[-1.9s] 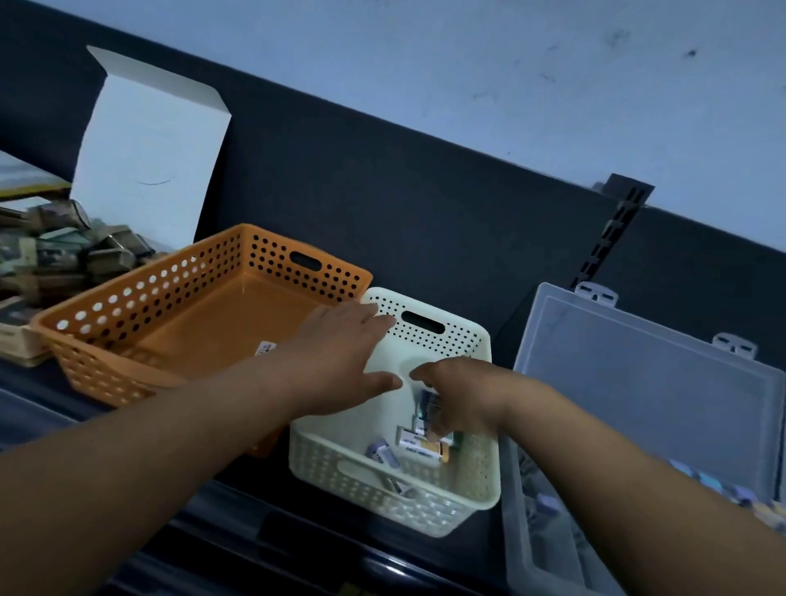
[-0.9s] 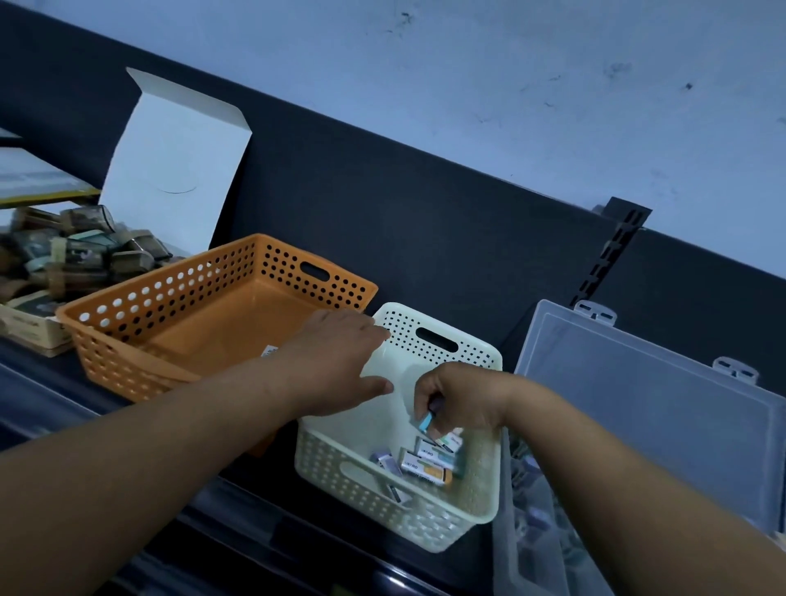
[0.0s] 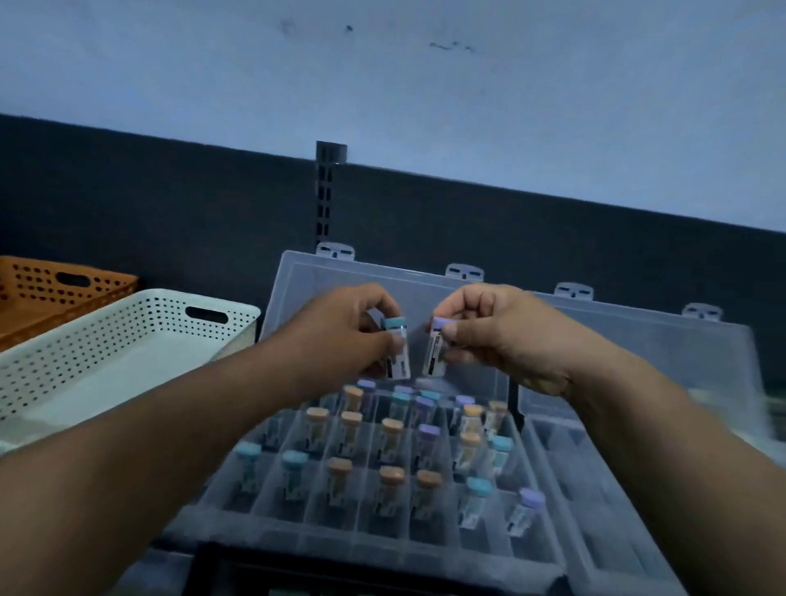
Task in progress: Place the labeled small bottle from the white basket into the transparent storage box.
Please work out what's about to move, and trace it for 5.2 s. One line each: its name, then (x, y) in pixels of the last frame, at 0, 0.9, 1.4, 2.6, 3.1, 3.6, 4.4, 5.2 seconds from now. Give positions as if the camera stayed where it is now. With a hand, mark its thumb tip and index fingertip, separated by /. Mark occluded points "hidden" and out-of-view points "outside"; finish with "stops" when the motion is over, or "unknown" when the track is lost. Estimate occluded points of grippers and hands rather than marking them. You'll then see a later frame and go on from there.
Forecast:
teal-capped labeled small bottle: (397, 348) (489, 403) (508, 427) (505, 454) stops
purple-capped labeled small bottle: (436, 345) (508, 420) (509, 422) (520, 425) hidden hidden hidden hidden
orange-capped labeled small bottle: hidden hidden hidden hidden hidden hidden (147, 441) (164, 416)
left hand: (404, 337)/(400, 331) (494, 386)/(500, 387) (518, 414)/(520, 410) (524, 447)/(517, 431) (479, 408)/(466, 344) (261, 353)/(242, 270) (71, 359)/(89, 291) (72, 367)/(95, 302)
right hand: (438, 331)/(435, 325) (506, 409)/(511, 411) (502, 414)/(523, 408) (517, 416)/(520, 401) (490, 398)/(485, 361) (301, 361)/(314, 286) (102, 444)/(120, 402) (128, 412)/(129, 400)

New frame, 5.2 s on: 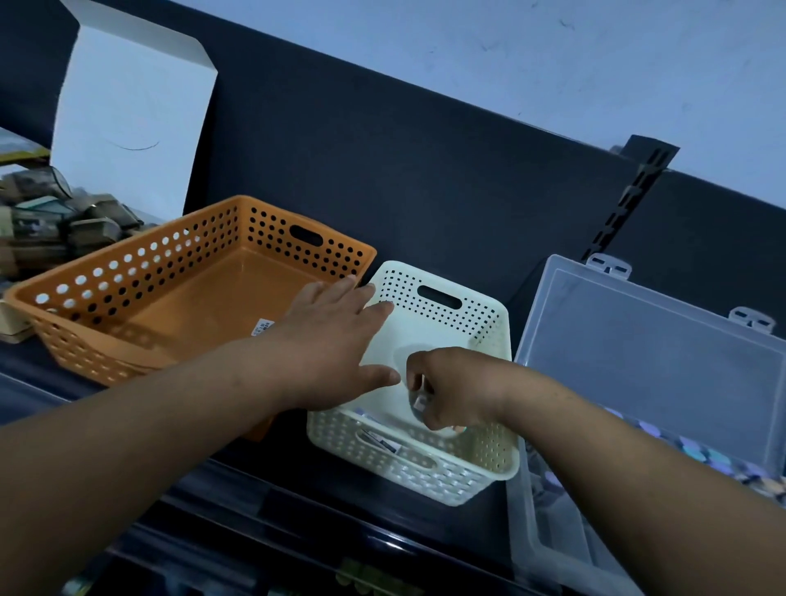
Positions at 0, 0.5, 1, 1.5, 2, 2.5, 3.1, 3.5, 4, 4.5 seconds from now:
teal-capped labeled small bottle: (421, 396) (447, 351) (513, 348) (649, 369) outside outside outside outside outside outside
orange-capped labeled small bottle: (442, 418) (455, 366) (524, 352) (657, 379) outside outside outside outside outside outside
purple-capped labeled small bottle: (382, 442) (382, 442) (403, 420) (574, 389) (769, 439) outside outside outside (772, 537) (764, 547)
left hand: (406, 366)/(397, 288) (394, 418)/(412, 387) (393, 417)/(386, 407) (574, 385)/(574, 370) (750, 413)/(752, 401) outside outside outside (775, 522)/(778, 508) outside
right hand: (425, 413)/(413, 395) (435, 365)/(438, 341) (505, 347)/(510, 328) (639, 360)/(628, 340) outside outside outside outside outside outside

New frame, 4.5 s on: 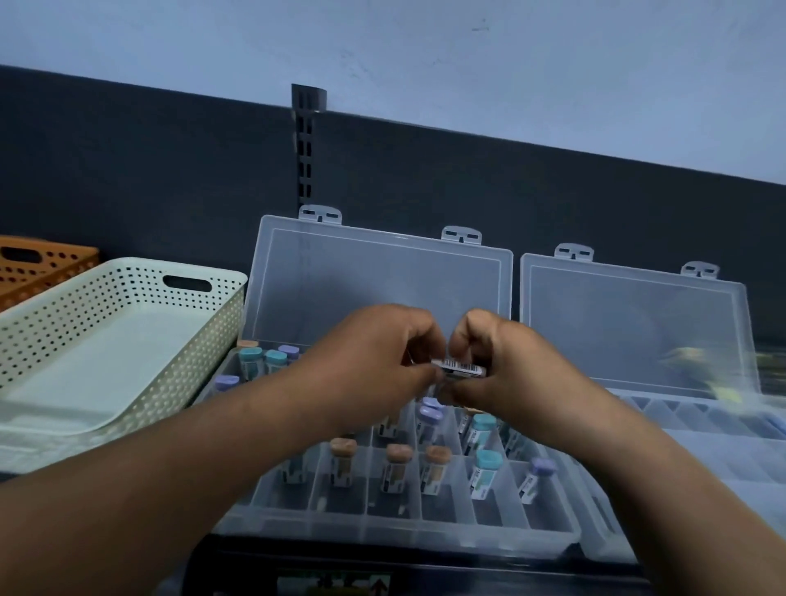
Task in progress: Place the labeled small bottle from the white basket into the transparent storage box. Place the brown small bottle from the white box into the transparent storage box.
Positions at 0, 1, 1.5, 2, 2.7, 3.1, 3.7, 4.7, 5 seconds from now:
orange-capped labeled small bottle: (457, 367) (395, 417) (393, 429) (393, 426) hidden hidden hidden hidden hidden
left hand: (446, 371)/(446, 365) (364, 404)/(366, 326) (359, 403)/(363, 321) (332, 386)/(328, 304) outside outside outside outside outside
right hand: (434, 394)/(455, 361) (397, 391)/(400, 392) (388, 406)/(393, 400) (362, 383)/(364, 366) outside outside outside outside outside

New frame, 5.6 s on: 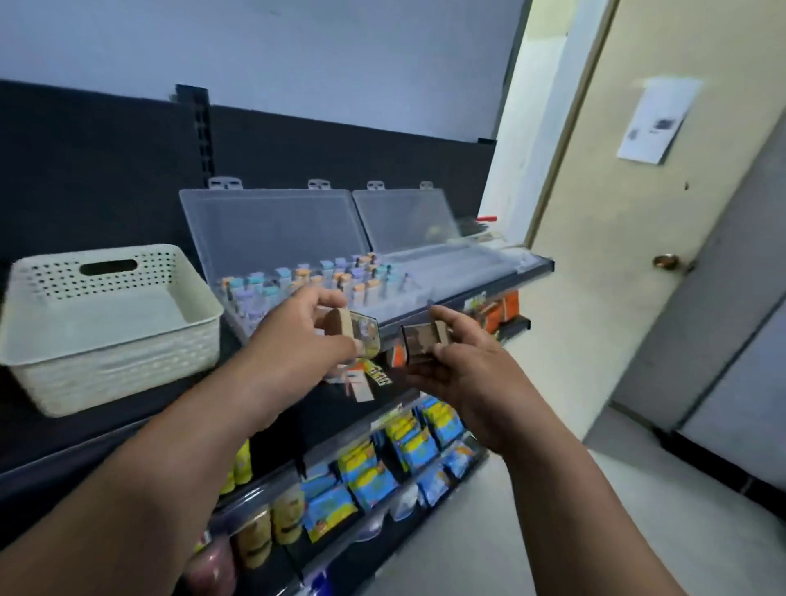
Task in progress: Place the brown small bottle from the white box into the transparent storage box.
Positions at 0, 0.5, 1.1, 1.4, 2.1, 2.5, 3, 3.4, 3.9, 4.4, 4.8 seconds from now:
small brown bottle with beige cap: (354, 333) (504, 286) (456, 220) (432, 219) (427, 240) (431, 240) (441, 244) hidden hidden hidden hidden
small brown bottle with tan cap: (425, 342) (548, 303) (499, 235) (454, 226) (431, 237) (432, 246) hidden hidden hidden hidden hidden
left hand: (358, 344)/(354, 308) (509, 283)/(498, 265) (453, 225)/(447, 209) (413, 231)/(414, 227) (407, 253)/(400, 254) (408, 251)/(398, 249) (383, 248)/(347, 212) (279, 343)/(186, 285) outside unknown
right hand: (433, 350)/(421, 309) (540, 313)/(549, 288) (497, 243)/(499, 223) (445, 235)/(441, 217) (418, 256)/(410, 248) (419, 257)/(407, 248) (380, 249)/(360, 217) (285, 329)/(240, 267) outside outside outside

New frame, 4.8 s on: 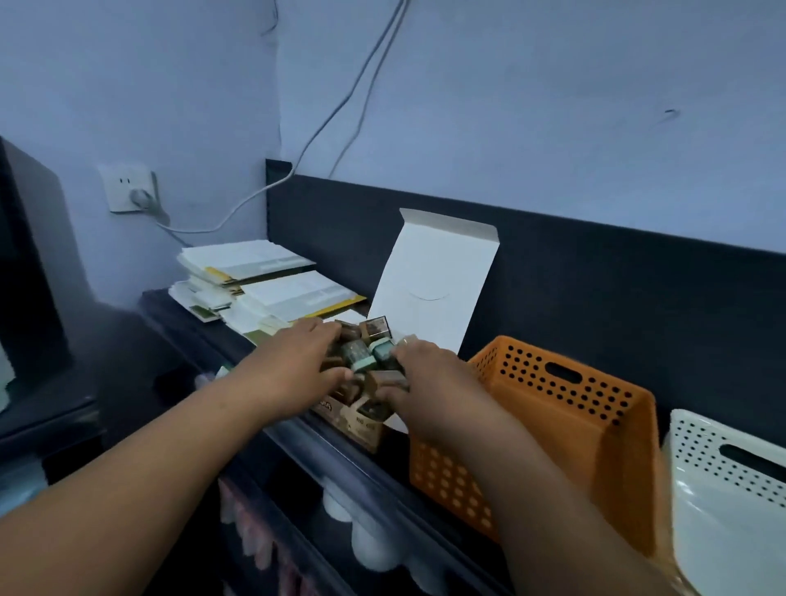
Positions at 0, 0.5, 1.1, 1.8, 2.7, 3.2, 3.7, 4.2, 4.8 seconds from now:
small bottle with brown cap: hidden (324, 352) (347, 319) outside hidden hidden hidden hidden hidden
small bottle with brown cap: hidden (354, 367) (385, 337) hidden hidden hidden hidden hidden hidden
left hand: (356, 368)/(349, 320) (334, 364)/(340, 348) (383, 304)/(387, 324) outside unknown
right hand: (374, 388)/(387, 355) (365, 385)/(368, 369) (388, 369)/(400, 334) outside unknown

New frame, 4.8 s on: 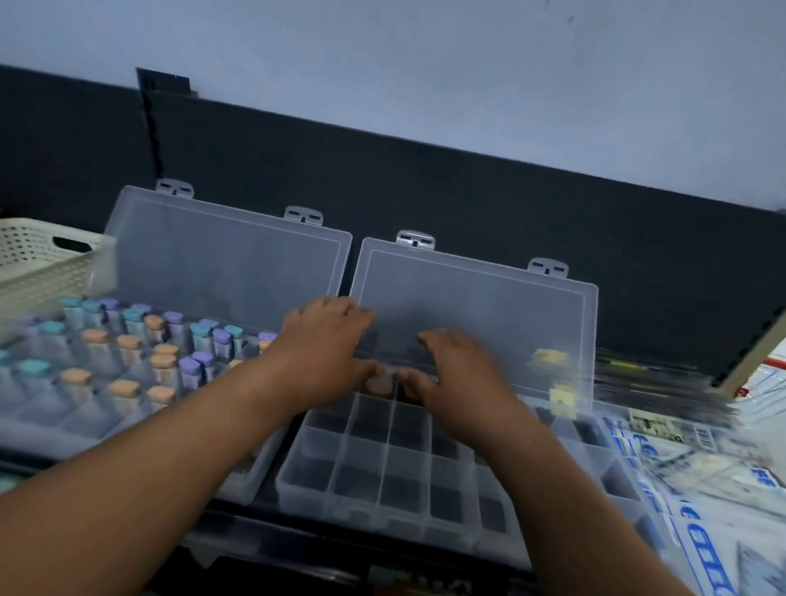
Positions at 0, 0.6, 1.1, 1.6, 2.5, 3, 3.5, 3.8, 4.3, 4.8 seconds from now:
left hand: (387, 359)/(379, 311) outside outside outside outside outside outside outside outside outside
right hand: (396, 366)/(415, 330) outside outside outside outside outside outside outside outside outside

